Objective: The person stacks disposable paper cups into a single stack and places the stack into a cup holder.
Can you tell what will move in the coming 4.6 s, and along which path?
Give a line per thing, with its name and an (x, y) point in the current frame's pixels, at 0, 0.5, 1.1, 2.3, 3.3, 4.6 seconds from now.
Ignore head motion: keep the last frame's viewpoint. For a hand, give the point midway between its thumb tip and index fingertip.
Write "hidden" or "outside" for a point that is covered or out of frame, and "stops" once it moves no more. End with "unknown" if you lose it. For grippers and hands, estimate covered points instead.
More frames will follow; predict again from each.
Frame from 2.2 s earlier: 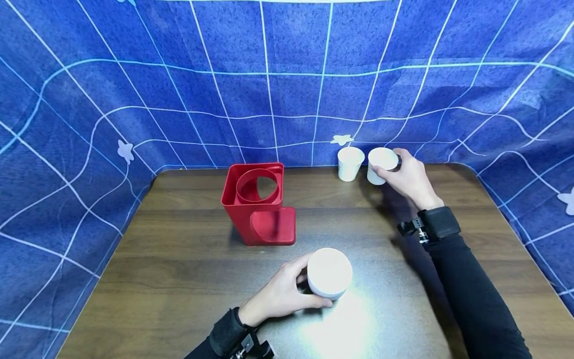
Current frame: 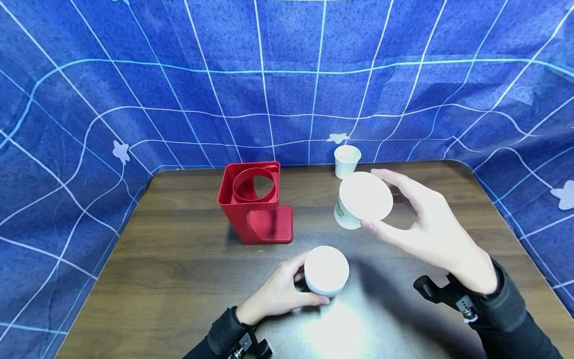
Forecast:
white paper cup: (362, 200) (341, 233) (332, 254) (327, 266) (327, 267) hidden
right hand: (363, 199) (342, 232) (330, 251) (324, 264) (322, 268) (334, 223)

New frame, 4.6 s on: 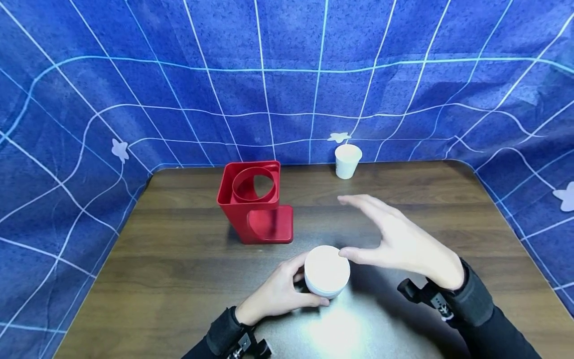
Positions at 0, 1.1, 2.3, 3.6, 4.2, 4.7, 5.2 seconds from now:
white paper cup: (347, 161) (347, 161) (347, 160) (350, 171) (362, 186) (370, 187) (368, 200)
right hand: (335, 225) (352, 164) (344, 155) (346, 167) (357, 183) (364, 187) (364, 201)

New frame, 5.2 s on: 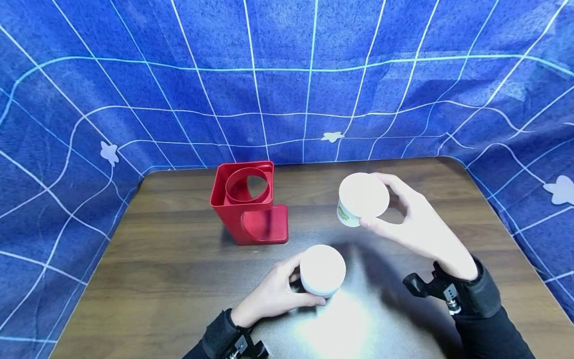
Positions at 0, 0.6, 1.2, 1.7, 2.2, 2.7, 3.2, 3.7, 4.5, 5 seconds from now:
white paper cup: (361, 199) (353, 225) (337, 251) (330, 255) (325, 260) (323, 264) (322, 267) (322, 268) hidden hidden
stack of white paper cups: (322, 271) (321, 271) (319, 278) (319, 280) (320, 279) (321, 276) (321, 272) (322, 272) (325, 262) (340, 237)
left hand: (319, 276) (319, 275) (319, 277) (319, 279) (319, 278) (318, 278) (318, 277) (318, 279) (317, 269) (312, 265)
right hand: (358, 200) (352, 227) (336, 250) (329, 253) (325, 259) (322, 263) (320, 268) (317, 266) (319, 254) (333, 226)

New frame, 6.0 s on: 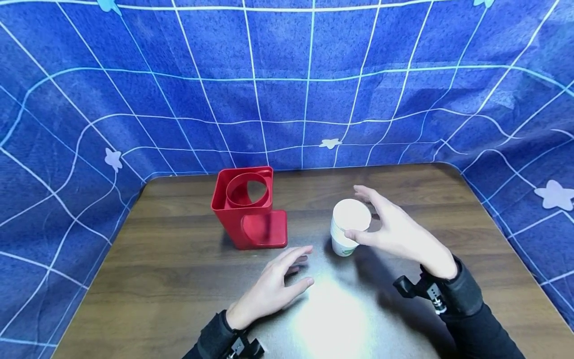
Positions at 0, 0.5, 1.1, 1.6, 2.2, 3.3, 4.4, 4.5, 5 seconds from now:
red plastic cup holder: (248, 208) (248, 208) (248, 208) (248, 208) (249, 209) (258, 219) stops
left hand: (308, 265) (287, 250) (237, 214) (225, 209) (220, 212) (215, 201) stops
right hand: (344, 209) (327, 220) (275, 249) (272, 245) (274, 254) (282, 265) (296, 255) (303, 250) (343, 205)

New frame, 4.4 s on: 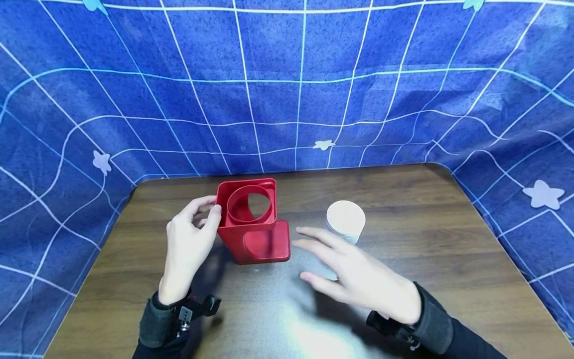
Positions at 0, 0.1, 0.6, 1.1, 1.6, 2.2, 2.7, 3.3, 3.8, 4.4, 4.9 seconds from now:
stack of white paper cups: (344, 223) (344, 223) (344, 223) (344, 223) (341, 227) (340, 228) (341, 211) (328, 165) (279, 151) (248, 177) (245, 188)
left hand: (210, 201) (210, 201) (210, 201) (211, 202) (211, 202) (211, 202) (210, 203) (208, 215) stops
right hand: (290, 259) (297, 253) (337, 207) (340, 205) (334, 216) (333, 222) (331, 202) (317, 148) (266, 132) (232, 164) (230, 184)

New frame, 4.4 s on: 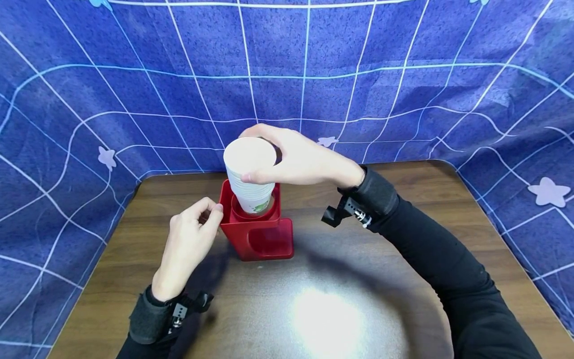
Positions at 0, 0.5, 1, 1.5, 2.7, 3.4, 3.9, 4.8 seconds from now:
stack of white paper cups: (251, 174) (248, 184) (248, 190) (252, 199) (258, 207) (258, 207) (258, 207) (260, 197)
red plastic cup holder: (255, 223) (256, 224) (255, 225) (255, 223) (256, 221) (257, 221) (255, 221) (258, 210)
left hand: (212, 211) (213, 212) (212, 211) (213, 212) (214, 211) (222, 219) (220, 223) (223, 210)
right hand: (236, 160) (234, 180) (234, 187) (238, 191) (287, 206) (286, 247) (284, 256) (283, 243)

